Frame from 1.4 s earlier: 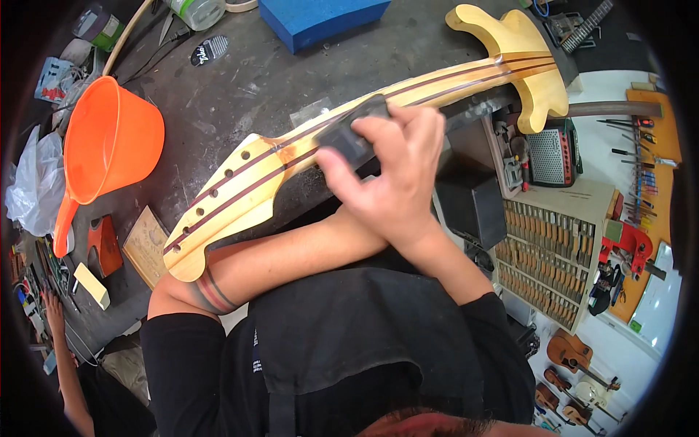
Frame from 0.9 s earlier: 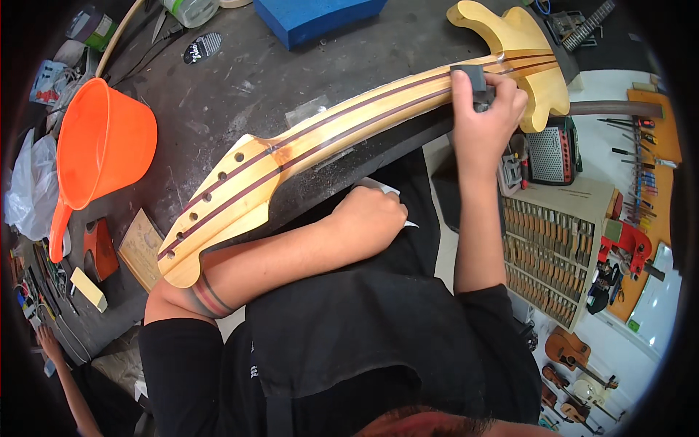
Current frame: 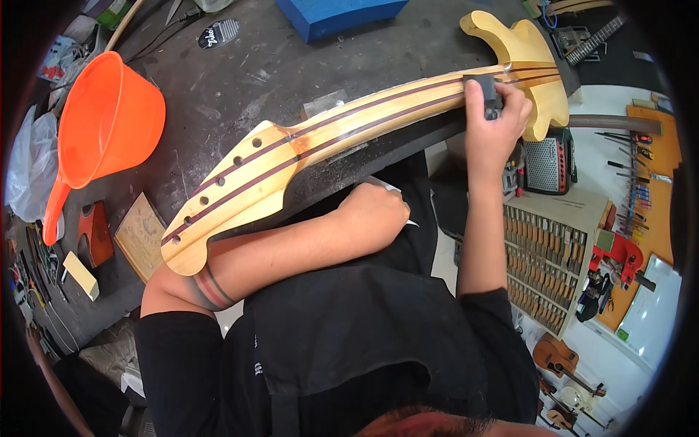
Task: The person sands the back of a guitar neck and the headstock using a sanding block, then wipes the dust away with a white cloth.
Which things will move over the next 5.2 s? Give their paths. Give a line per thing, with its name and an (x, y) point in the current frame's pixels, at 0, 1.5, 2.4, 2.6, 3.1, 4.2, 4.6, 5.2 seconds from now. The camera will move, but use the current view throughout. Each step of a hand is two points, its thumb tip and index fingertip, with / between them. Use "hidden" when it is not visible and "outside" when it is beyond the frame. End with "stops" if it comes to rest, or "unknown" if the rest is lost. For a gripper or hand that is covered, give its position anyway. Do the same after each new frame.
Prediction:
dark sanding block wrapped in sandpaper: (483, 92) (459, 93) (451, 100) (381, 124) (498, 90) (368, 136) (456, 100) (428, 113)
left hand: (385, 220)/(387, 213) (386, 217)/(388, 210) (380, 222)/(377, 217) (408, 209)/(412, 203) (382, 225)/(380, 217) (400, 212)/(403, 204) (383, 221)/(382, 214) (381, 222)/(382, 216)
right hand: (468, 81)/(490, 82) (440, 99)/(460, 81) (425, 100)/(456, 94) (375, 120)/(411, 104) (471, 88)/(495, 87) (356, 167)/(368, 135) (435, 113)/(457, 89) (415, 130)/(429, 102)

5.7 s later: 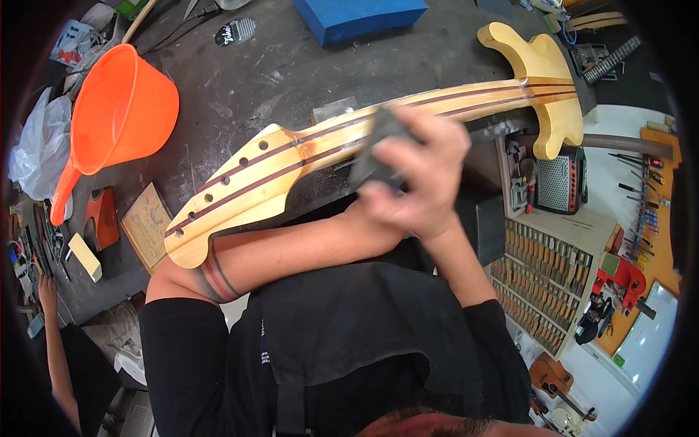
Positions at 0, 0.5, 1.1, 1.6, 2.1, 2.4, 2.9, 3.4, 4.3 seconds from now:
dark sanding block wrapped in sandpaper: (380, 153) (488, 108) (543, 125) (559, 158) (553, 149) (552, 151) (557, 153) (534, 150) (499, 174)
white cloth: (396, 196) (395, 196) (434, 214) (270, 141) (442, 82) (340, 101) (482, 73) (446, 139) (467, 227)
left hand: (400, 218)/(405, 210) (383, 234)/(389, 224) (407, 218)/(411, 209) (249, 232)/(246, 153) (468, 164)/(477, 94) (351, 206)/(371, 134) (488, 124)/(495, 107) (456, 189)/(478, 182) (496, 187)/(490, 178)
right hand: (402, 155)/(417, 124) (468, 117)/(486, 99) (543, 131)/(549, 118) (566, 173)/(567, 152) (563, 168)/(562, 138) (559, 170)/(561, 142) (576, 181)/(567, 142) (567, 161)/(531, 122) (479, 204)/(508, 168)

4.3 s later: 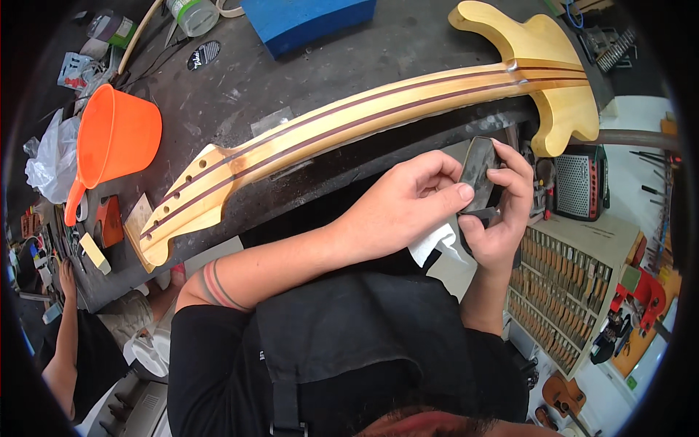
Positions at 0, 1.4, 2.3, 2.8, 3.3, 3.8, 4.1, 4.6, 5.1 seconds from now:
dark sanding block wrapped in sandpaper: (479, 177) (463, 162) (474, 168) (478, 160) (478, 154) (473, 150) (471, 151) (468, 150) (462, 185)
white cloth: (436, 241) (424, 215) (425, 204) (425, 209) (426, 206) (427, 203) (427, 201) (428, 200) (411, 233)
left hand: (470, 194)/(470, 183) (449, 191)/(458, 147) (449, 193)/(453, 141) (435, 209)/(448, 164) (444, 197)/(449, 168) (442, 196)/(448, 165) (438, 184)/(447, 168) (442, 175)/(443, 154) (415, 212)/(469, 204)
right hand: (454, 214)/(492, 170) (459, 184)/(493, 141) (472, 179)/(495, 148) (481, 172)/(506, 147) (480, 165)/(506, 140) (475, 161)/(499, 135) (476, 161)/(496, 136) (476, 160)/(498, 121) (475, 189)/(466, 141)

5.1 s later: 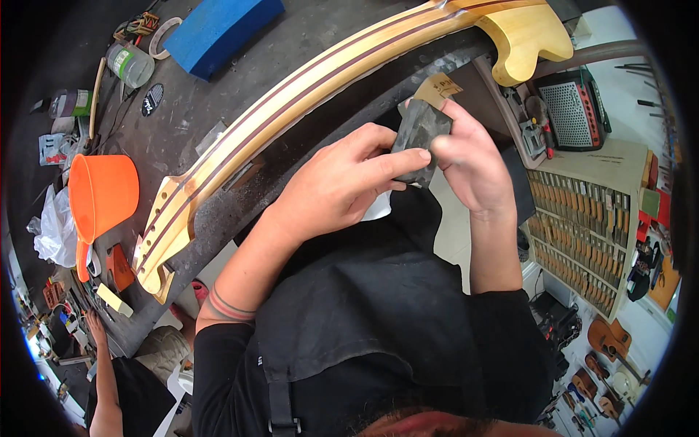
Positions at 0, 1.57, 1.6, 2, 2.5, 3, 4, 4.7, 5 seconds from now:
dark sanding block wrapped in sandpaper: (419, 140) (404, 132) (404, 130) (401, 140) (420, 86) (295, 119) (347, 68) (301, 100) (343, 75)
left hand: (382, 183)/(430, 158) (386, 174)/(399, 142) (385, 171)/(397, 137) (390, 180)/(399, 140) (384, 166)/(365, 110) (370, 209)/(375, 199) (352, 221)/(363, 207) (354, 218)/(359, 212) (349, 223)/(356, 214)
right hand: (432, 140)/(413, 93) (408, 137)/(416, 98) (401, 147)/(414, 100) (391, 187)/(406, 125) (412, 115)/(434, 73) (287, 146)/(302, 108) (326, 87)/(349, 56) (288, 129)/(297, 95) (336, 104)/(336, 68)

